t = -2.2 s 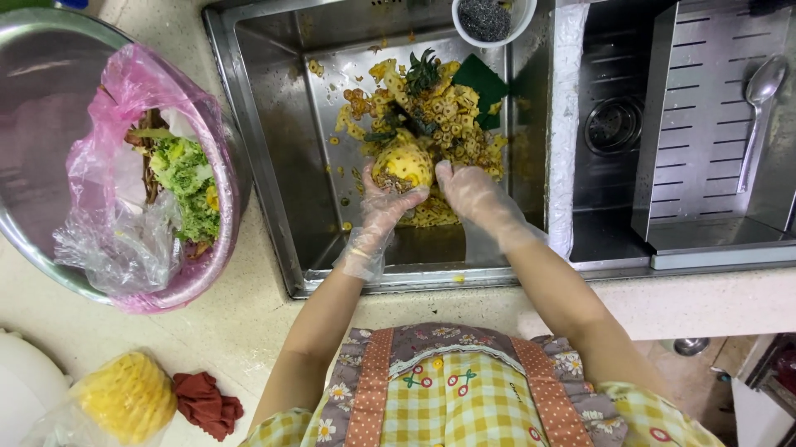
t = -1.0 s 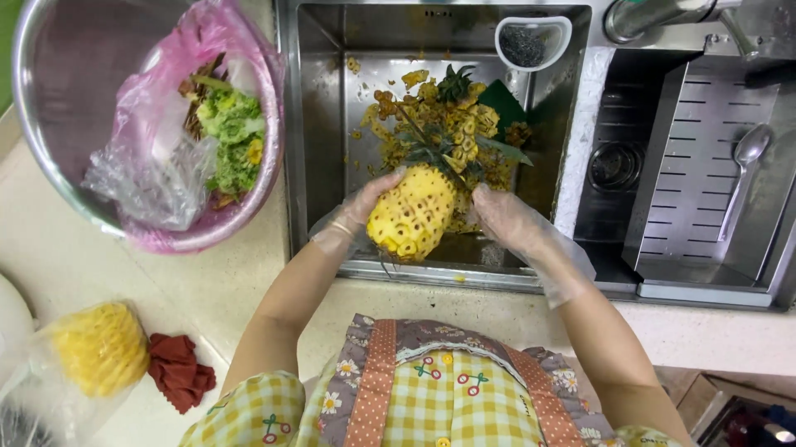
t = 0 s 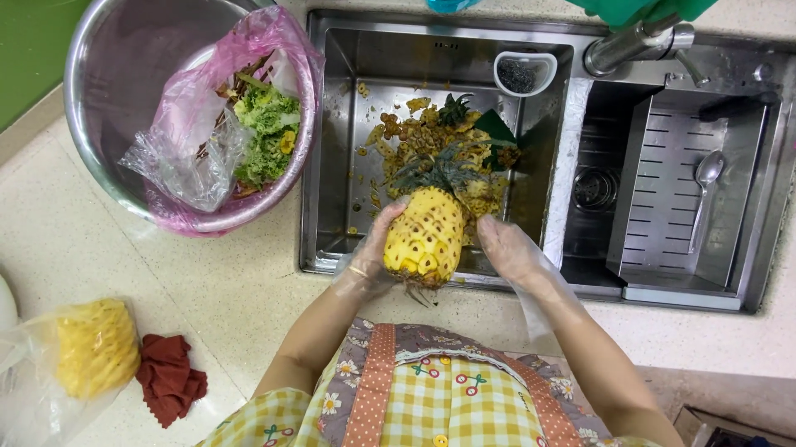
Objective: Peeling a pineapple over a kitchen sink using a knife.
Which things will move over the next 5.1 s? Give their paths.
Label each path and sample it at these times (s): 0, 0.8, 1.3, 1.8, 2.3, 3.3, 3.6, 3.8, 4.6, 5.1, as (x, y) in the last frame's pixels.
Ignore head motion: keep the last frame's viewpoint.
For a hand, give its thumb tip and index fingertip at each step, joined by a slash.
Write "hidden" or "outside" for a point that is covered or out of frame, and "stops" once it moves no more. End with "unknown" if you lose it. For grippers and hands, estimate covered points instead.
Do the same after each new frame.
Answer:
peeled pineapple with leafy crown: (425, 233) (421, 253) (408, 243) (414, 248) (420, 243) (421, 263) (429, 256) (419, 243) stops
dark-bladed kitchen knife: (456, 202) (462, 235) (416, 196) (445, 222) (422, 178) (428, 220) (423, 192) (429, 207) (440, 219) (401, 179)
left hand: (404, 204)/(425, 203) (413, 233)/(428, 221) (402, 206)/(417, 211) (408, 255)/(411, 220) (397, 201)/(424, 212) (410, 253)/(425, 235) (411, 237)/(430, 229) (412, 216)/(425, 218) (397, 219)/(415, 217) (405, 216)/(425, 215)
right hand: (481, 214)/(488, 246) (511, 272)/(530, 270) (464, 217)/(479, 238) (493, 252)/(509, 240) (470, 218)/(478, 230) (473, 248)/(489, 232) (454, 209)/(462, 221) (476, 236)/(493, 244) (486, 261)/(506, 249) (450, 208)/(466, 233)

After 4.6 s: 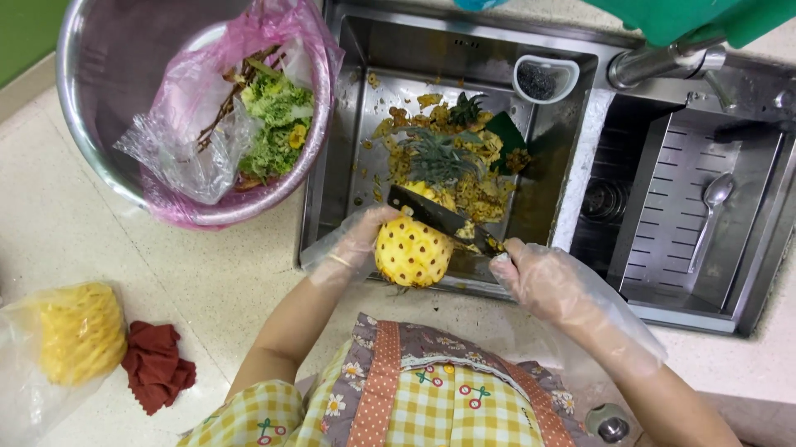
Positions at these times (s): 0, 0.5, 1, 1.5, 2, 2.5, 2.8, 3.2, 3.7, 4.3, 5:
peeled pineapple with leafy crown: (415, 245) (421, 248) (423, 258) (419, 251) (426, 249) (426, 264) (440, 252) (431, 255) (426, 252) (428, 251) (421, 259)
dark-bladed kitchen knife: (445, 221) (409, 177) (455, 220) (448, 230) (415, 177) (447, 215) (479, 212) (451, 217) (451, 232) (428, 185) (444, 228)
left hand: (402, 217)/(419, 216) (411, 216)/(430, 215) (416, 227)/(438, 228) (412, 224)/(430, 219) (415, 206)/(437, 213) (425, 248)/(439, 234) (395, 193)/(432, 204) (426, 225)/(437, 229) (418, 224)/(437, 217) (417, 217)/(435, 222) (419, 230)/(431, 219)
right hand: (490, 267)/(510, 255) (457, 212)/(471, 237) (499, 259)/(514, 268) (497, 270)/(512, 267) (464, 213)/(479, 238) (489, 246)/(505, 260) (496, 224)/(495, 234) (496, 253)/(510, 251) (495, 262)/(513, 256) (473, 234)/(491, 253) (493, 264)/(510, 258)

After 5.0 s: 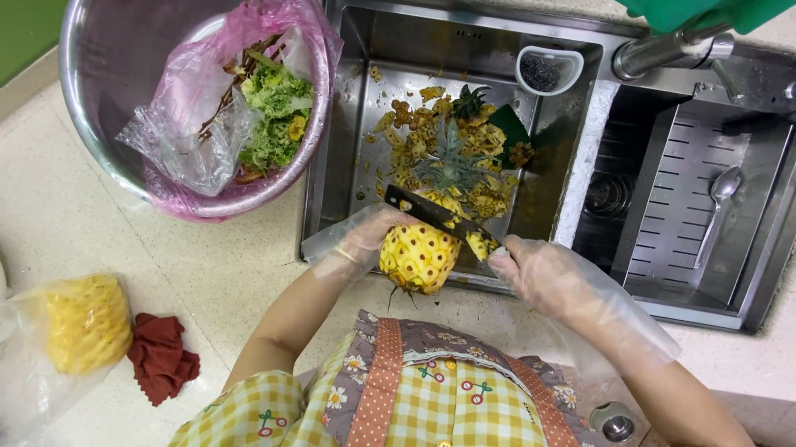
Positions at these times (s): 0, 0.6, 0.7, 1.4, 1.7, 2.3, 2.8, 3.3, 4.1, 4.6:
peeled pineapple with leafy crown: (420, 250) (422, 248) (422, 246) (427, 255) (429, 245) (435, 237) (444, 227) (455, 238) (464, 190) hidden
dark-bladed kitchen knife: (443, 219) (442, 222) (447, 220) (439, 208) (449, 195) (471, 201) (525, 160) (538, 130) (534, 206) (477, 220)
left hand: (418, 221)/(430, 210) (426, 231)/(440, 211) (423, 243)/(439, 215) (422, 238)/(430, 223) (425, 220)/(439, 212) (423, 203)/(446, 202) (430, 213)/(435, 174) (476, 220)/(467, 173) (485, 162)/(483, 153) (490, 172)/(483, 161)
right hand: (491, 255)/(509, 249) (489, 259)/(511, 256) (492, 260)/(513, 253) (482, 243)/(498, 254) (489, 242)/(502, 268) (490, 226)/(491, 250) (542, 198)/(507, 208) (482, 173)/(495, 159) (515, 237)/(514, 228) (484, 221)/(461, 231)

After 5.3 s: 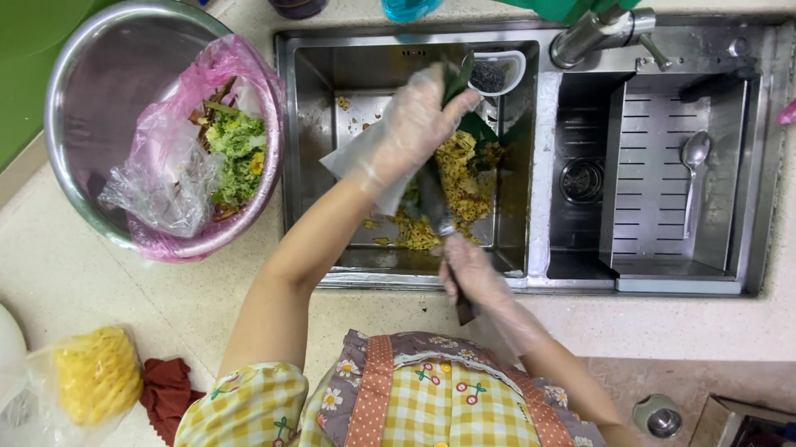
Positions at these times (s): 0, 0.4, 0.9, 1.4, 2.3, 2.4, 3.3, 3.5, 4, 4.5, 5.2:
peeled pineapple with leafy crown: hidden (408, 171) (414, 171) (443, 172) (449, 172) (449, 172) (451, 159) (454, 160) (453, 161) (428, 179) (411, 253)
dark-bladed kitchen knife: (438, 211) (475, 209) (479, 209) (496, 188) (461, 179) (458, 174) (465, 180) (463, 176) (458, 173) (461, 159) (436, 233)
bunch of green pineapple leaf tips: (455, 79) (409, 126) stops
left hand: (477, 105)/(450, 79) (424, 213)/(444, 175) (374, 168)/(386, 154) (418, 194)/(408, 168) (453, 205)/(438, 142) (452, 205)/(438, 143) (450, 195)/(436, 135) (452, 197)/(437, 134) (452, 197)/(437, 135) (428, 183)/(420, 149) (398, 259)/(408, 204)
right hand: (450, 236)/(436, 255) (475, 231)/(468, 239) (476, 231)/(473, 234) (481, 211)/(496, 205) (482, 212)/(477, 231) (469, 213)/(480, 217) (477, 226)/(482, 214) (476, 224)/(477, 216) (472, 214)/(477, 208) (458, 201)/(465, 200) (462, 277)/(480, 236)

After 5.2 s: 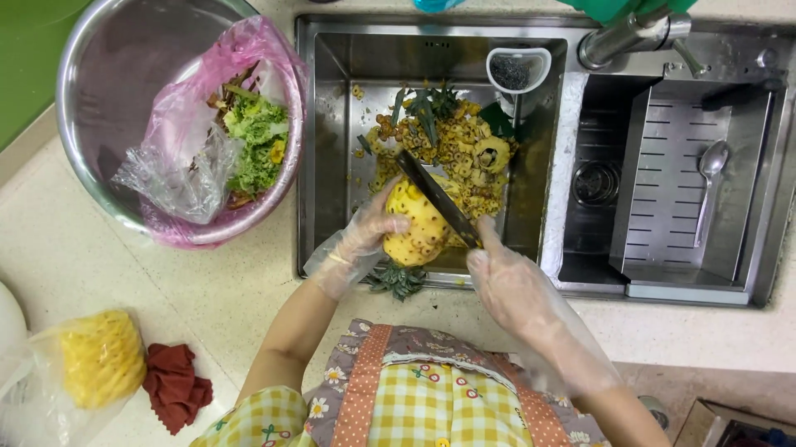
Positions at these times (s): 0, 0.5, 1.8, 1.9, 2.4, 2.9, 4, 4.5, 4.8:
peeled pineapple with leafy crown: (415, 226) (399, 212) (447, 226) (431, 219) (415, 223) (443, 238) (414, 221) (406, 217) (439, 250)
dark-bladed kitchen knife: (443, 205) (450, 212) (468, 159) (469, 166) (439, 180) (437, 157) (464, 208) (449, 196) (435, 163)
left hand: (403, 231)/(411, 177) (374, 207)/(401, 177) (426, 233)/(428, 172) (417, 228)/(419, 172) (382, 208)/(417, 194) (408, 218)/(453, 196) (379, 206)/(414, 193) (373, 198)/(409, 190) (409, 224)/(437, 198)
right hand: (470, 249)/(487, 209) (478, 255)/(491, 221) (481, 205)/(462, 227) (495, 206)/(464, 237) (462, 241)/(479, 204) (465, 212)/(461, 233) (489, 239)/(481, 239) (484, 241)/(483, 259) (473, 213)/(445, 218)

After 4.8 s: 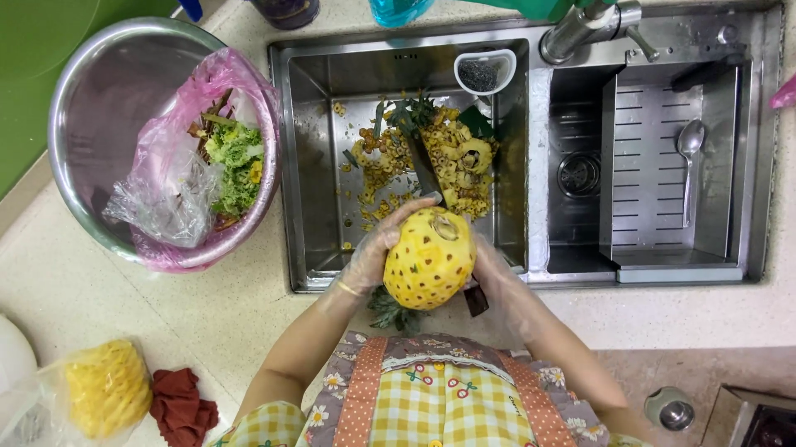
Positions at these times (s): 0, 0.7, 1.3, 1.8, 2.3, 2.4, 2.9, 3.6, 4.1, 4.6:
peeled pineapple with leafy crown: (429, 258) (400, 231) (424, 249) (437, 241) (407, 239) (403, 234) (412, 229) (415, 246) (424, 256) (465, 235)
dark-bladed kitchen knife: (427, 176) (435, 222) (452, 202) (455, 175) (429, 223) (434, 229) (435, 197) (443, 191) (439, 202) (450, 160)
left hand: (397, 233)/(427, 208) (368, 220)/(403, 202) (388, 218)/(426, 212) (406, 208)/(428, 202) (371, 203)/(406, 200) (367, 203)/(406, 202) (372, 195)/(412, 195) (371, 200)/(419, 205) (395, 210)/(428, 214) (432, 275)/(424, 199)
right hand: (465, 222)/(441, 230) (465, 275)/(473, 227) (480, 244)/(475, 227) (475, 222)/(459, 224) (464, 260)/(473, 243) (467, 279)/(480, 235) (465, 252)/(472, 217) (475, 228)/(474, 229) (465, 225)/(466, 244) (473, 201)/(448, 195)

